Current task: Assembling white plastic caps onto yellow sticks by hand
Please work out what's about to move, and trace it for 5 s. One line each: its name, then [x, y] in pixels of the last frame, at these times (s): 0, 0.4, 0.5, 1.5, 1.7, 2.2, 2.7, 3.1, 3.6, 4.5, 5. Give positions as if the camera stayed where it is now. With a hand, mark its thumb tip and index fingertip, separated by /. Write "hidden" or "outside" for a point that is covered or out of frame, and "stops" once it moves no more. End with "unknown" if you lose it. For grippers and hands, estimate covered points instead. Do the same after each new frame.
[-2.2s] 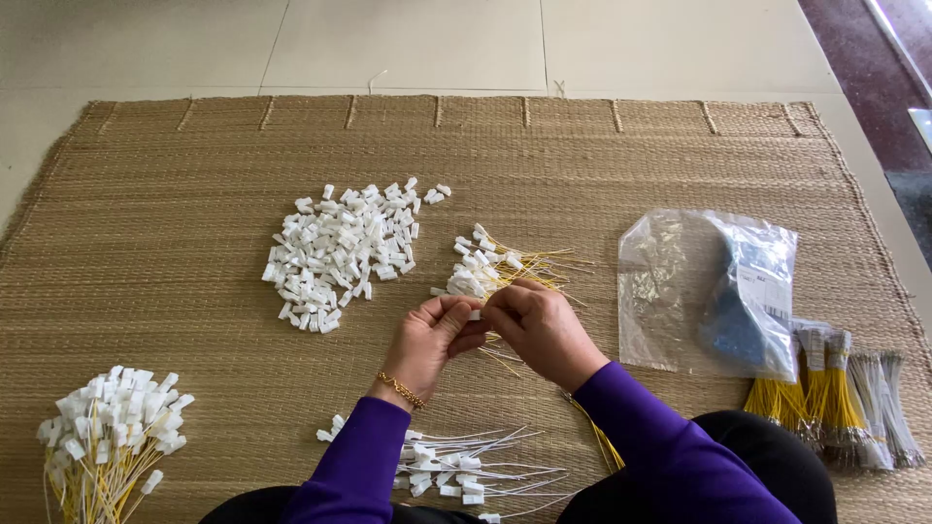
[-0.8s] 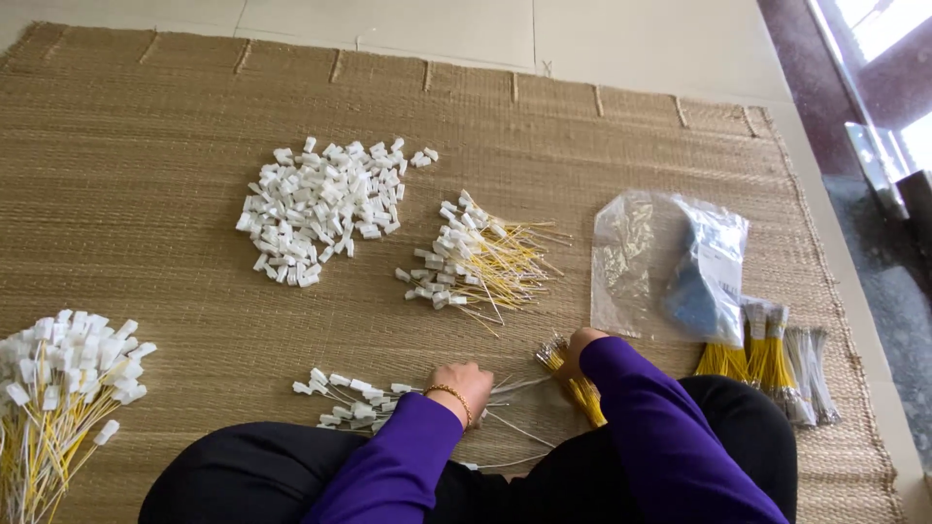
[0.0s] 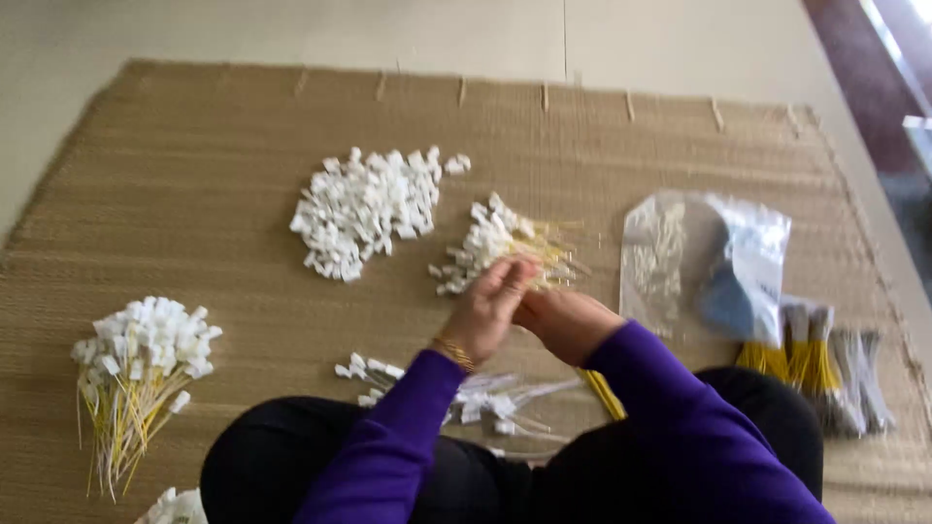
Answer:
bunch of yellow wires with metal tips: [604, 326] [616, 243] [622, 231] [720, 242] [654, 229] [570, 173] [566, 190] [571, 190] [578, 200] [566, 215] [704, 184]
white plastic cap with wire: hidden hidden hidden [529, 300] [517, 295] [496, 296] [485, 297] [485, 297] [486, 299] [494, 294] hidden
left hand: [527, 264]/[542, 265] [459, 381]/[467, 377] [459, 382]/[465, 389] [529, 305]/[528, 299] [517, 301]/[518, 303] [494, 298]/[496, 299] [480, 292]/[487, 289] [473, 287]/[485, 285] [472, 289]/[489, 287] [485, 287]/[486, 290] [481, 315]/[470, 291]
right hand: [537, 323]/[525, 318] [568, 292]/[585, 308] [557, 285]/[575, 299] [552, 303]/[576, 315] [541, 308]/[557, 315] [523, 297]/[532, 304] [521, 306]/[546, 310] [521, 302]/[548, 307] [524, 301]/[532, 306] [510, 305]/[532, 303] [640, 238]/[642, 245]

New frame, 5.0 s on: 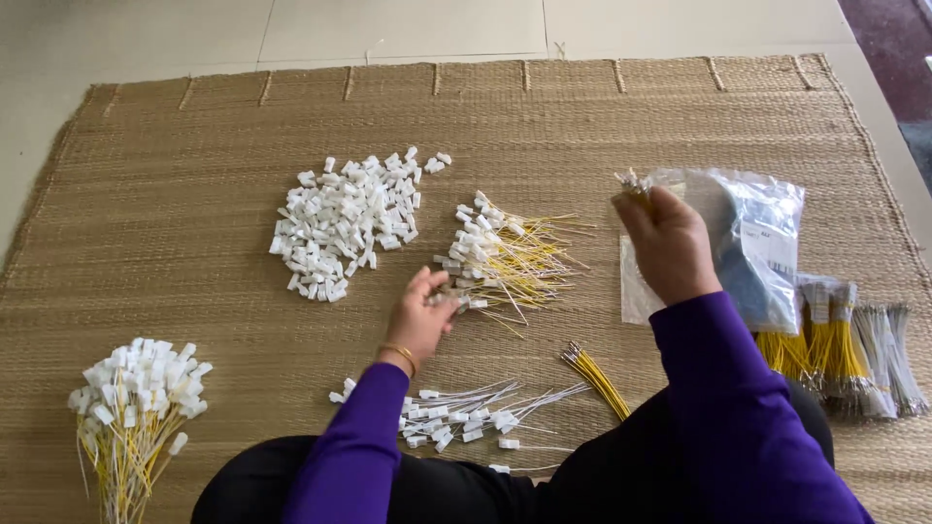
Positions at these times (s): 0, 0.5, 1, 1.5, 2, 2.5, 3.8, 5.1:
bunch of yellow wires with metal tips: [638, 195] [578, 222] [550, 241] [510, 259] [506, 261] [505, 262] [491, 279] [590, 188]
white plastic cap with wire: hidden hidden [479, 288] [467, 282] [454, 277] [455, 279] [465, 286] hidden
left hand: [456, 301]/[443, 276] [429, 382]/[430, 381] [471, 301]/[476, 298] [466, 287]/[472, 295] [443, 270]/[451, 270] [441, 271]/[451, 272] [454, 281]/[456, 279] [493, 408]/[489, 395]
right hand: [617, 204]/[620, 213] [566, 239]/[573, 239] [534, 263]/[534, 263] [496, 279]/[487, 276] [492, 283]/[506, 288] [492, 284]/[511, 284] [483, 299]/[500, 289] [576, 196]/[578, 217]

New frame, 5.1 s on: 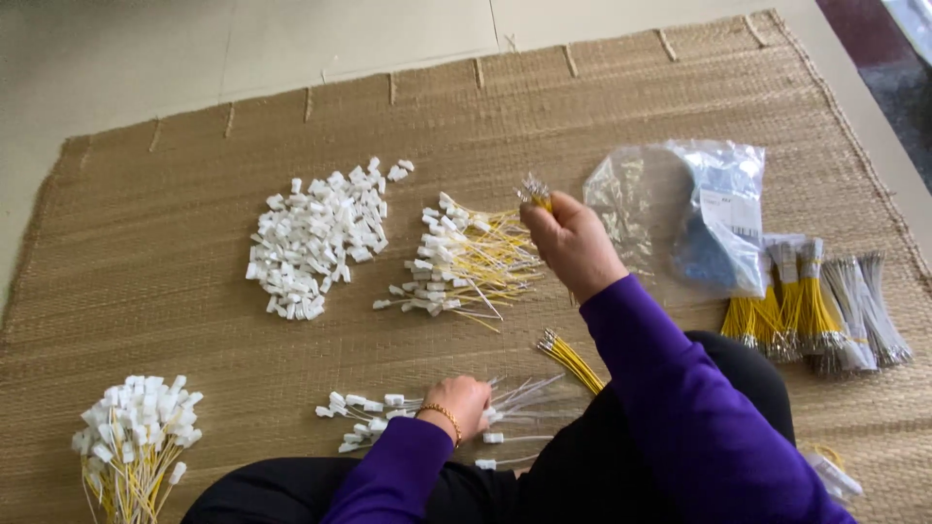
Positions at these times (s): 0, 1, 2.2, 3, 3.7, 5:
bunch of yellow wires with metal tips: [540, 201] [462, 284] [451, 291] [455, 290] [445, 304] [549, 236]
left hand: [481, 424]/[476, 411] [421, 313]/[427, 302] [406, 310]/[405, 294] [394, 305]/[404, 292] [401, 313]/[410, 301] [427, 389]/[424, 387]
right hand: [528, 210]/[532, 231] [451, 305]/[472, 313] [445, 309]/[465, 314] [446, 309]/[464, 311] [449, 317]/[449, 306] [532, 246]/[521, 251]

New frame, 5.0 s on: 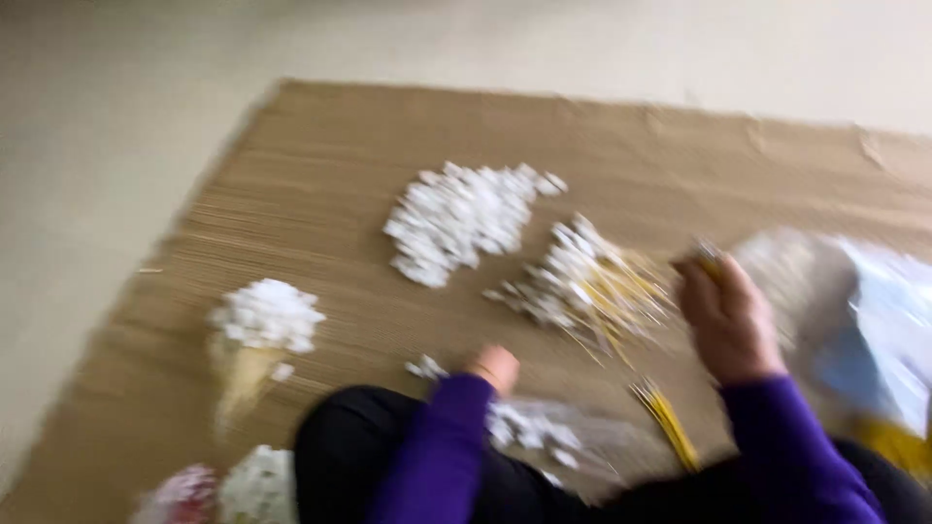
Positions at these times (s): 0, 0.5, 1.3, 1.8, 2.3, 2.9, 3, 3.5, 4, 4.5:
bunch of yellow wires with metal tips: [709, 265] [642, 279] [633, 282] [599, 296] [613, 285] [618, 286] [619, 286] [619, 285] [614, 288] [606, 294]
left hand: [502, 378]/[498, 375] [478, 379]/[476, 364] [563, 322]/[569, 319] [574, 300]/[571, 297] [572, 293]/[568, 298] [565, 288]/[560, 288] [555, 286]/[560, 283] [550, 283]/[559, 281] [555, 286]/[561, 284] [563, 295]/[567, 295]
right hand: [688, 270]/[671, 271] [632, 299]/[645, 297] [611, 297]/[625, 316] [578, 315]/[598, 326] [590, 298]/[597, 309] [596, 305]/[609, 311] [602, 302]/[617, 311] [603, 301]/[619, 314] [603, 303]/[618, 314] [601, 308]/[618, 314]

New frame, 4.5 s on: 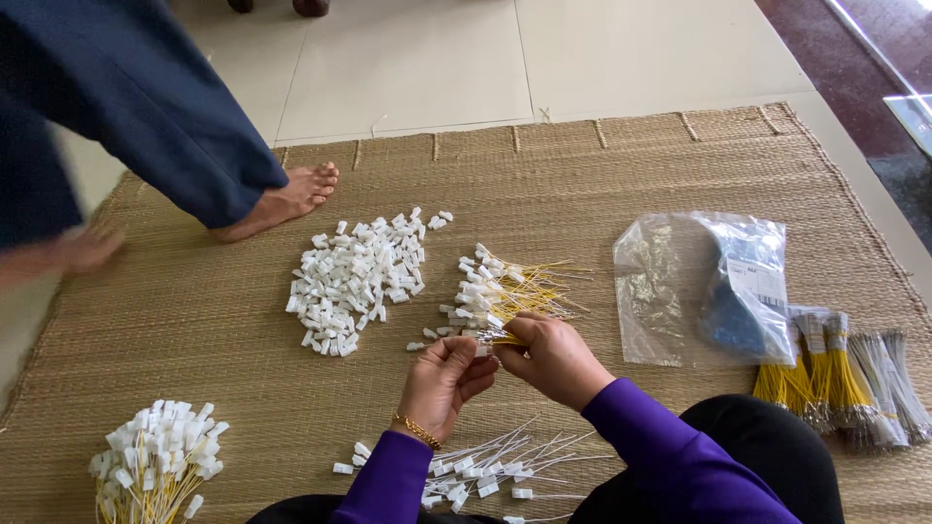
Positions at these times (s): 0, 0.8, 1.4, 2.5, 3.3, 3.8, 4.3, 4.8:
bunch of yellow wires with metal tips: [505, 336] [500, 339] [563, 260] [505, 334] [506, 323] [508, 323] [505, 328] [498, 336]
white plastic cap with wire: [482, 349] [476, 346] [455, 373] stops
white plastic cap with wire: hidden hidden hidden [479, 358] [475, 349] [465, 345] [470, 347] [475, 348]
left hand: [468, 348]/[473, 346] [469, 342]/[465, 346] [491, 441]/[493, 423] [477, 372]/[477, 358] [464, 343]/[466, 339] [454, 340]/[461, 328] [459, 342]/[462, 330] [462, 342]/[462, 332]
right hand: [504, 351]/[520, 353] [501, 355]/[515, 346] [545, 272]/[560, 281] [496, 355]/[510, 367] [496, 349]/[509, 353] [496, 348]/[516, 356] [497, 353]/[519, 360] [494, 359]/[509, 358]

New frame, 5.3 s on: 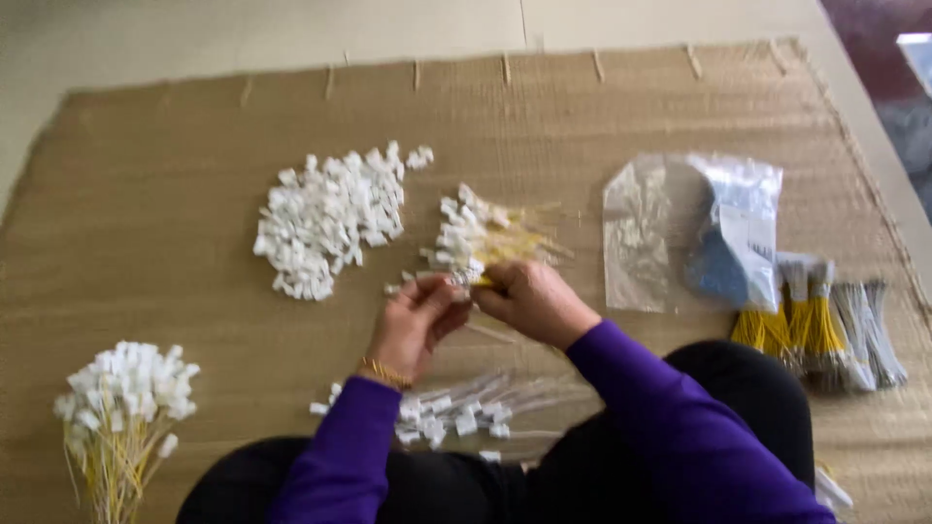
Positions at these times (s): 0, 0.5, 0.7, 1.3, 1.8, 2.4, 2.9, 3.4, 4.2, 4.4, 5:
bunch of yellow wires with metal tips: [482, 279] [522, 223] [572, 194] [524, 223] [507, 267] [497, 273] [505, 261] [503, 266] [499, 270] [491, 273] [558, 195]
white plastic cap with wire: hidden hidden hidden hidden [479, 299] [473, 289] [463, 288] [461, 286] [466, 290] [472, 285] [452, 281]
left hand: [447, 289]/[445, 281] [438, 289]/[436, 284] [457, 313]/[445, 287] [498, 437]/[497, 417] [478, 308]/[476, 300] [468, 285]/[467, 292] [456, 284]/[459, 278] [448, 282]/[456, 275] [457, 284]/[458, 276] [460, 286]/[459, 280] [436, 279]/[435, 276]
right hand: [480, 301]/[497, 295] [514, 242]/[510, 243] [551, 199]/[541, 200] [518, 237]/[531, 249] [490, 290]/[508, 301] [482, 296]/[500, 309] [492, 287]/[516, 298] [497, 291]/[522, 300] [487, 297]/[512, 296] [484, 298]/[507, 298] [547, 210]/[538, 214]

